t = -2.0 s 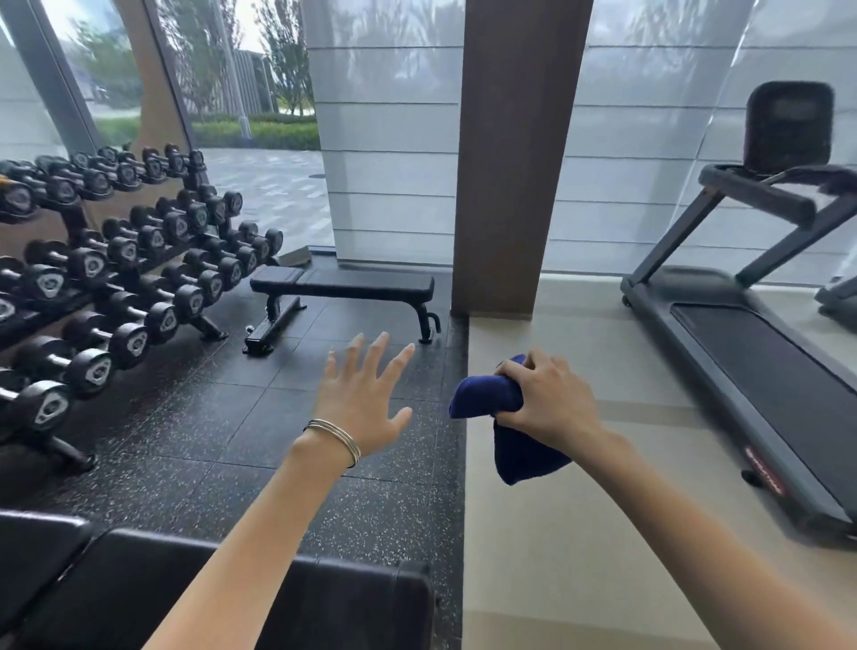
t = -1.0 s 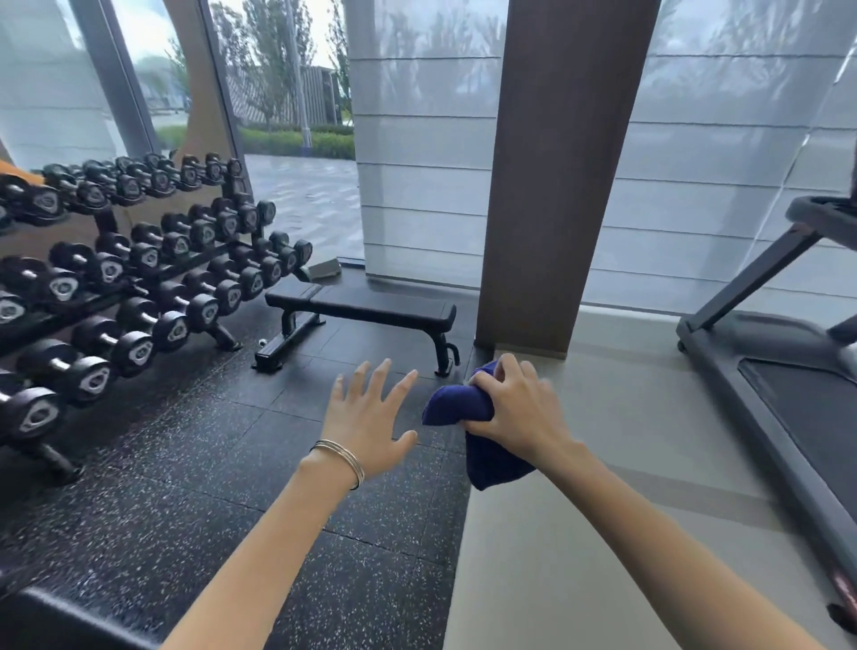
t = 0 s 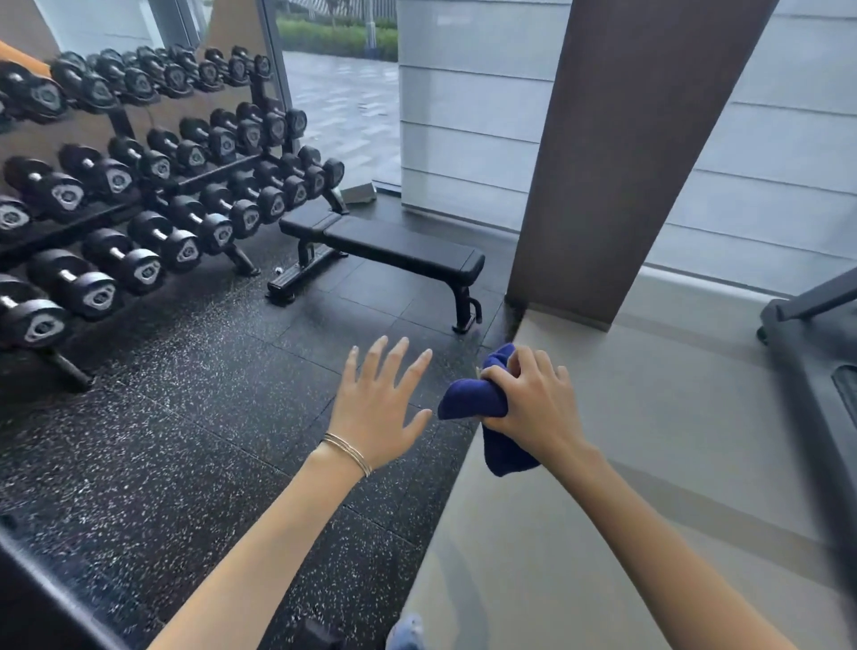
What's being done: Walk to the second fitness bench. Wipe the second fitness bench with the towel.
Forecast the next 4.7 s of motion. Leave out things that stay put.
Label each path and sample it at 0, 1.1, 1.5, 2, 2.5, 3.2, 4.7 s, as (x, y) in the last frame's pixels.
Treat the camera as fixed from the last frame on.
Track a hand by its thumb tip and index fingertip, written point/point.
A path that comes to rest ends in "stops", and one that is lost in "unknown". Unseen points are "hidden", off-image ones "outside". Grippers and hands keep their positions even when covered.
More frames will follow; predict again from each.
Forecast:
blue towel: (494, 409) (482, 242) (472, 235) (427, 199) (418, 190) (427, 188) (443, 250)
left hand: (430, 405)/(427, 343) (447, 245)/(444, 213) (431, 242)/(427, 217) (397, 198)/(396, 178) (388, 188)/(388, 171) (406, 188)/(413, 175) (421, 250)/(430, 240)
right hand: (476, 411)/(485, 378) (473, 243)/(474, 228) (464, 236)/(465, 224) (421, 201)/(423, 191) (411, 191)/(413, 183) (423, 187)/(428, 185) (433, 255)/(436, 250)

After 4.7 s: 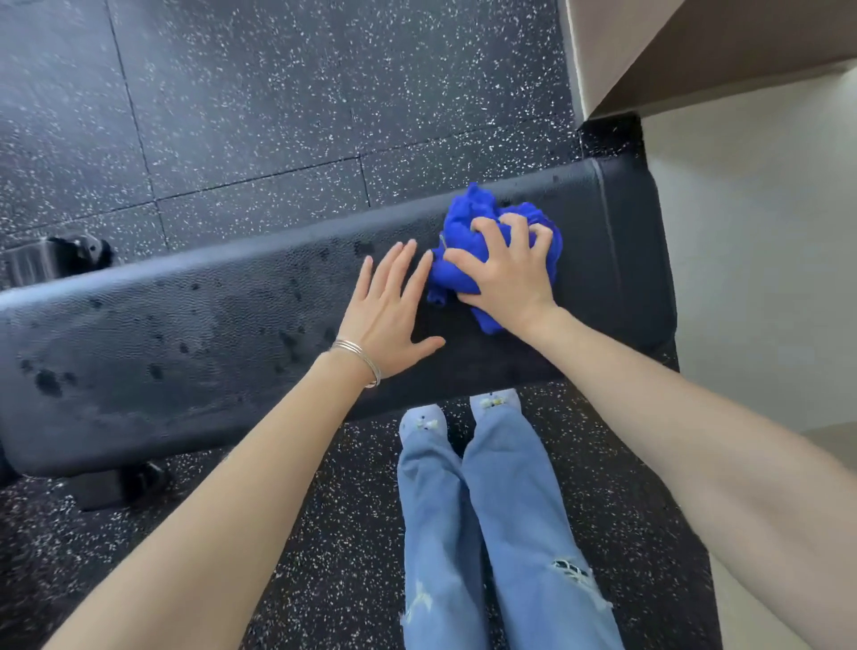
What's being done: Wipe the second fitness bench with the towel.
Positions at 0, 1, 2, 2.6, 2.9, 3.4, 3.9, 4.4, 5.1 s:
blue towel: (490, 252) (585, 173) (628, 286) (572, 190) (575, 342) (572, 322) (510, 337) (367, 297) (341, 235)
left hand: (438, 338)/(424, 251) (467, 304)/(430, 195) (469, 303)/(432, 194) (469, 303)/(433, 194) (467, 305)/(432, 200) (414, 373)/(396, 262) (309, 387)/(278, 279) (312, 378)/(278, 276) (314, 373)/(276, 273)
right hand: (472, 302)/(464, 264) (569, 177)/(578, 152) (614, 302)/(629, 273) (543, 186)/(559, 157) (552, 381)/(549, 345) (545, 324)/(576, 308) (508, 358)/(503, 326) (351, 337)/(351, 296) (326, 262)/(320, 217)

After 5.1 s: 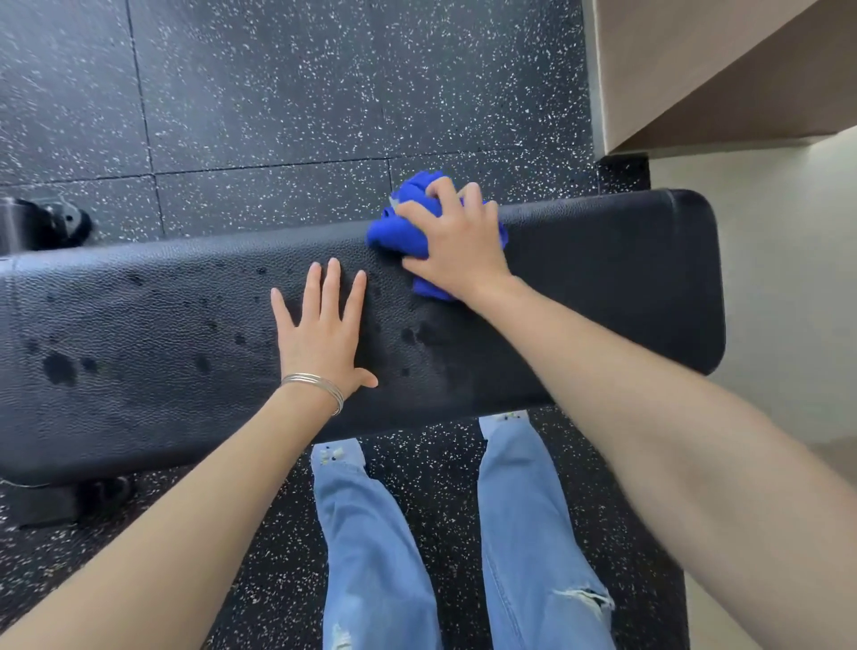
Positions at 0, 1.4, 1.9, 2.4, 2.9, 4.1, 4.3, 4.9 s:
blue towel: (427, 233) (359, 275) (326, 367) (521, 368) (404, 373) (201, 414) (212, 431) (179, 324)
left hand: (379, 376)/(356, 265) (260, 404)/(231, 293) (259, 405)/(236, 294) (246, 433)/(238, 329) (217, 437)/(210, 342) (124, 425)/(104, 327) stops
right hand: (408, 259)/(406, 212) (368, 311)/(362, 259) (321, 416)/(307, 374) (499, 382)/(528, 349) (411, 400)/(402, 356) (180, 455)/(183, 412) (238, 433)/(199, 436) (188, 370)/(160, 327)

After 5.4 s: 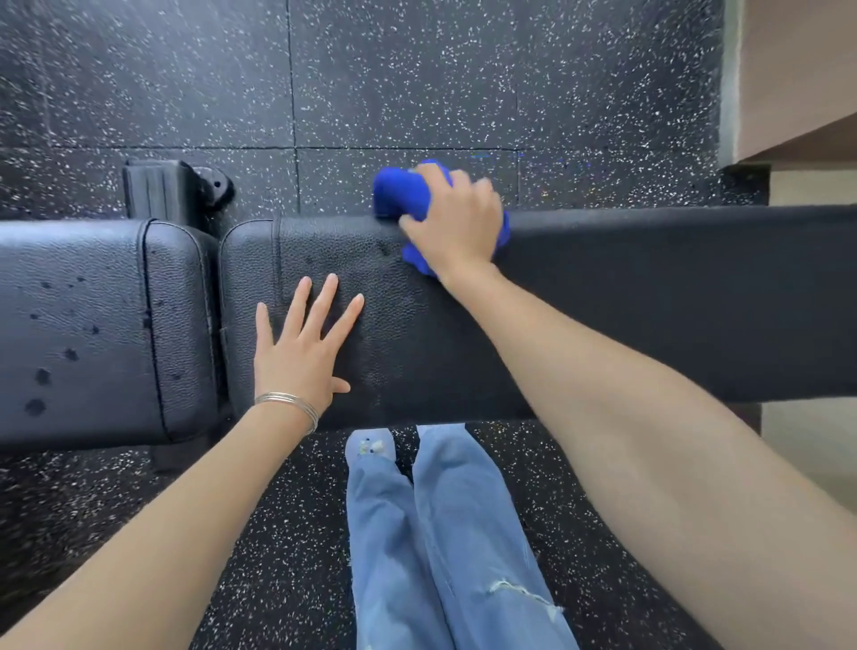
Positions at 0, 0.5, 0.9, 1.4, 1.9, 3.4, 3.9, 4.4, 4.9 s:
blue towel: (428, 214) (523, 226) (372, 220) (374, 301) (321, 305) (242, 347) (217, 290) (228, 269) (214, 436)
left hand: (352, 384)/(356, 290) (355, 381)/(355, 288) (333, 379)/(335, 296) (197, 378)/(160, 277) (200, 376)/(163, 278) (199, 376)/(160, 277) (198, 373)/(162, 279) (140, 407)/(114, 328) (24, 404)/outside
right hand: (413, 213)/(427, 170) (520, 238)/(530, 193) (355, 218)/(369, 174) (385, 332)/(367, 291) (313, 340)/(316, 291) (234, 363)/(234, 337) (209, 316)/(204, 283) (235, 277)/(218, 240) (205, 454)/(215, 419)

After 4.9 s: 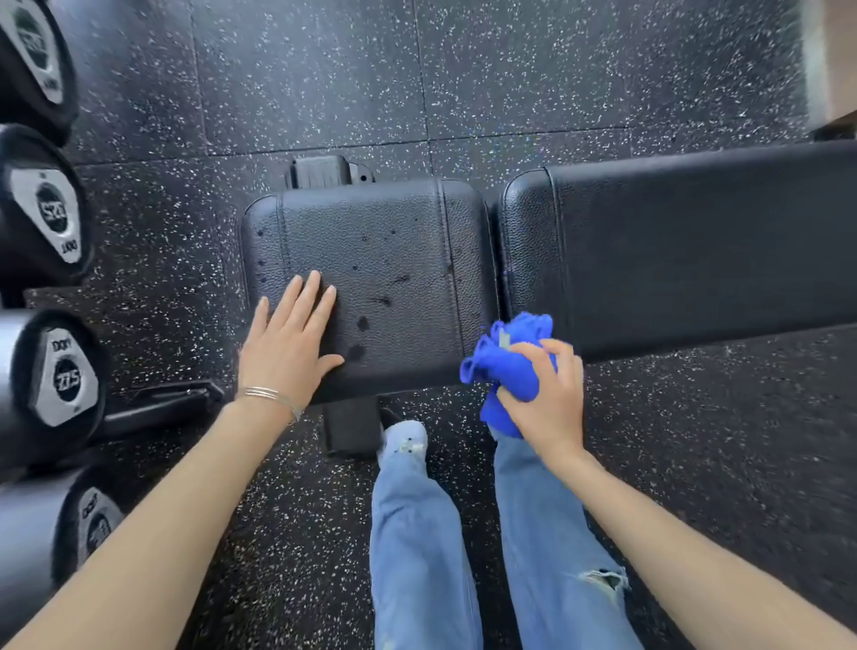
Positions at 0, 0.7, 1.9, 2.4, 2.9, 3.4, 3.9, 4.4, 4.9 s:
blue towel: (510, 370) (434, 266) (420, 236) (271, 222) (257, 218) (386, 346) (386, 373) (318, 355) (253, 201)
left hand: (342, 353)/(326, 279) (337, 352)/(302, 269) (336, 350)/(298, 269) (237, 370)/(236, 316) (167, 346)/(169, 287) (251, 367)/(250, 289) (285, 389)/(275, 286) (273, 376)/(256, 290) (241, 379)/(207, 303)
right hand: (501, 388)/(510, 354) (433, 284)/(443, 244) (422, 246)/(412, 204) (265, 237)/(262, 181) (247, 220)/(258, 171) (374, 351)/(386, 318) (391, 387)/(382, 365) (328, 375)/(312, 335) (247, 201)/(259, 160)

